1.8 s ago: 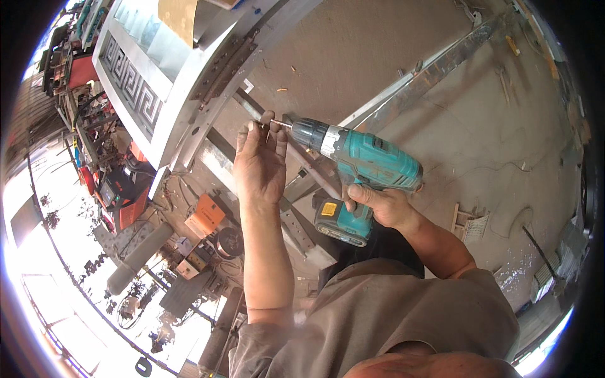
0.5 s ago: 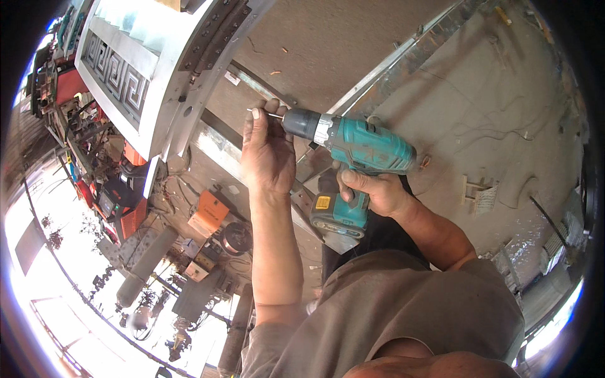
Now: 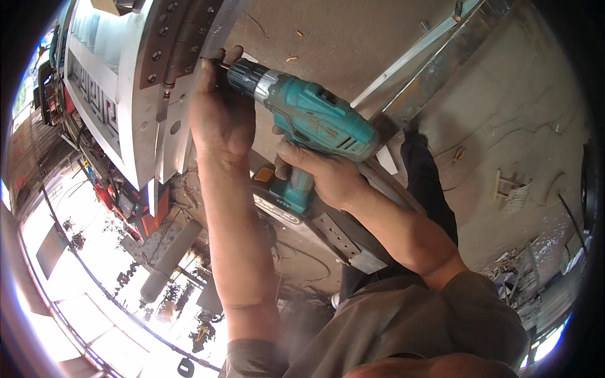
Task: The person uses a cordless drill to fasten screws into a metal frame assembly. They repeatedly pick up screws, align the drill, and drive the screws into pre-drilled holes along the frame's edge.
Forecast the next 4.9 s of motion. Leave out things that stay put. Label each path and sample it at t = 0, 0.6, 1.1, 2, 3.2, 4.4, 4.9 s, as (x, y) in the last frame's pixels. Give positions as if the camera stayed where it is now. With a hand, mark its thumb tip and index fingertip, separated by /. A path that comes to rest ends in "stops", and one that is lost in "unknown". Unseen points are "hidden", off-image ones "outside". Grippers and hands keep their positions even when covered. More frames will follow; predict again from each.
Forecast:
teal cordless drill: (310, 117) (299, 105) (299, 106) (304, 105) (301, 107) (295, 124) (296, 125)
small metal screw: (220, 85) (197, 49) (199, 50) (200, 53) (198, 51) (201, 55) (202, 56)
left hand: (203, 64)/(221, 52) (198, 54)/(212, 41) (197, 55)/(212, 42) (168, 89)/(111, 84) (173, 81)/(112, 82) stops
right hand: (281, 150)/(281, 144) (269, 133)/(269, 126) (269, 134)/(270, 129) (269, 139)/(273, 134) (262, 139)/(274, 137) (258, 154)/(262, 144) (256, 152)/(260, 146)

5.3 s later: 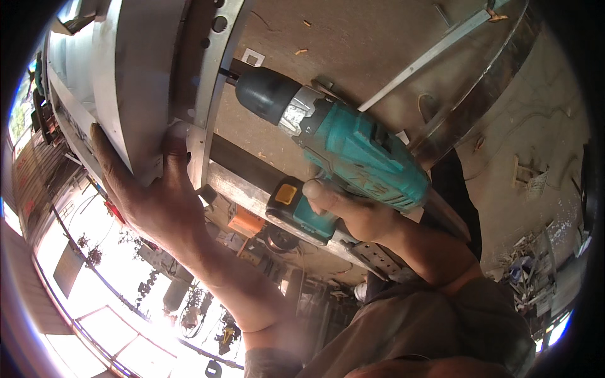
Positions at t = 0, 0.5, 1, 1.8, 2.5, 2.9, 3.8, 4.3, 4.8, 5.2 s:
teal cordless drill: (345, 147) (346, 142) (346, 145) (345, 144) (351, 138) (351, 144) (338, 157) (335, 159) (336, 156) (336, 161)
dark perforated hinge leaf: (216, 45) (183, 47) (207, 50) (139, 48) (137, 22) stops
left hand: (173, 134)/(99, 125) (165, 131)/(92, 117) (198, 104)/(97, 83) (147, 112)/(86, 83) (145, 114)/(88, 88) (144, 117)/(89, 89) (145, 113)/(81, 87) stops
right hand: (303, 187)/(310, 185) (303, 184)/(316, 198) (305, 186)/(318, 202) (303, 187)/(307, 192) (314, 183)/(324, 191) (314, 196)/(314, 169) (309, 206)/(309, 154) (308, 209)/(309, 165) (312, 204)/(307, 162) (311, 204)/(315, 183)

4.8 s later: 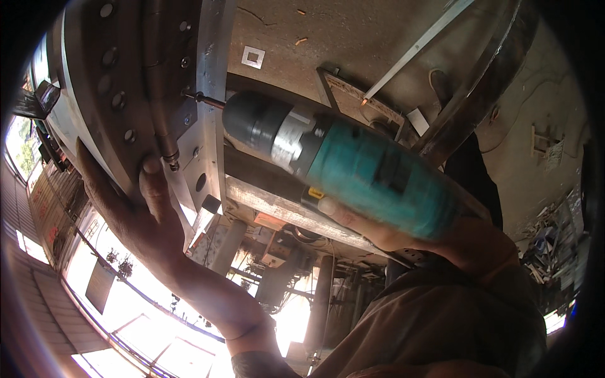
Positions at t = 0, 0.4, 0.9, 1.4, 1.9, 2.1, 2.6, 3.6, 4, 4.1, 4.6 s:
teal cordless drill: (350, 164) (351, 165) (352, 167) (353, 167) (353, 167) (353, 167) (354, 167) (351, 169) (346, 178) (345, 170) (339, 164)
right hand: (331, 216)/(321, 173) (331, 211)/(332, 190) (338, 222)/(324, 184) (333, 214)/(320, 172) (339, 209)/(331, 176) (337, 207)/(334, 180) (337, 215)/(331, 178) (336, 209)/(325, 170) (331, 211)/(323, 172) (331, 215)/(321, 173) (322, 206)/(315, 167)

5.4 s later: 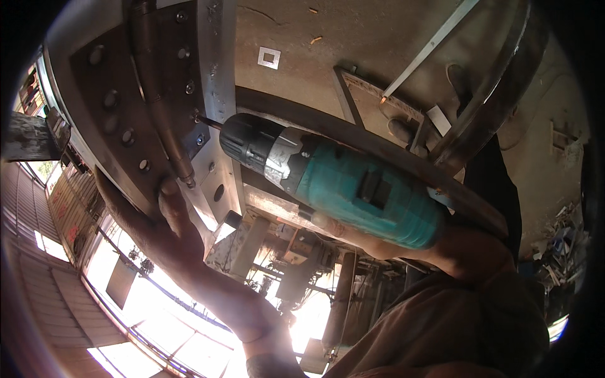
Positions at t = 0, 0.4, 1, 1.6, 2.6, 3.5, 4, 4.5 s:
teal cordless drill: (336, 180) (335, 178) (335, 175) (323, 188) (332, 181) (358, 139) (354, 130) (351, 133)
small metal screw: (198, 117) (199, 117) (198, 117) (197, 116) (200, 113) (197, 84) stops
left hand: (165, 178)/(97, 171) (168, 177)/(97, 168) (168, 178)/(97, 169) (168, 178)/(98, 168) (174, 172)/(103, 160) stops
right hand: (319, 220)/(310, 188) (326, 216)/(308, 195) (321, 226)/(316, 185) (342, 212)/(315, 188) (317, 228)/(314, 180) (331, 209)/(328, 200) (327, 196)/(324, 179) (323, 205)/(309, 164)

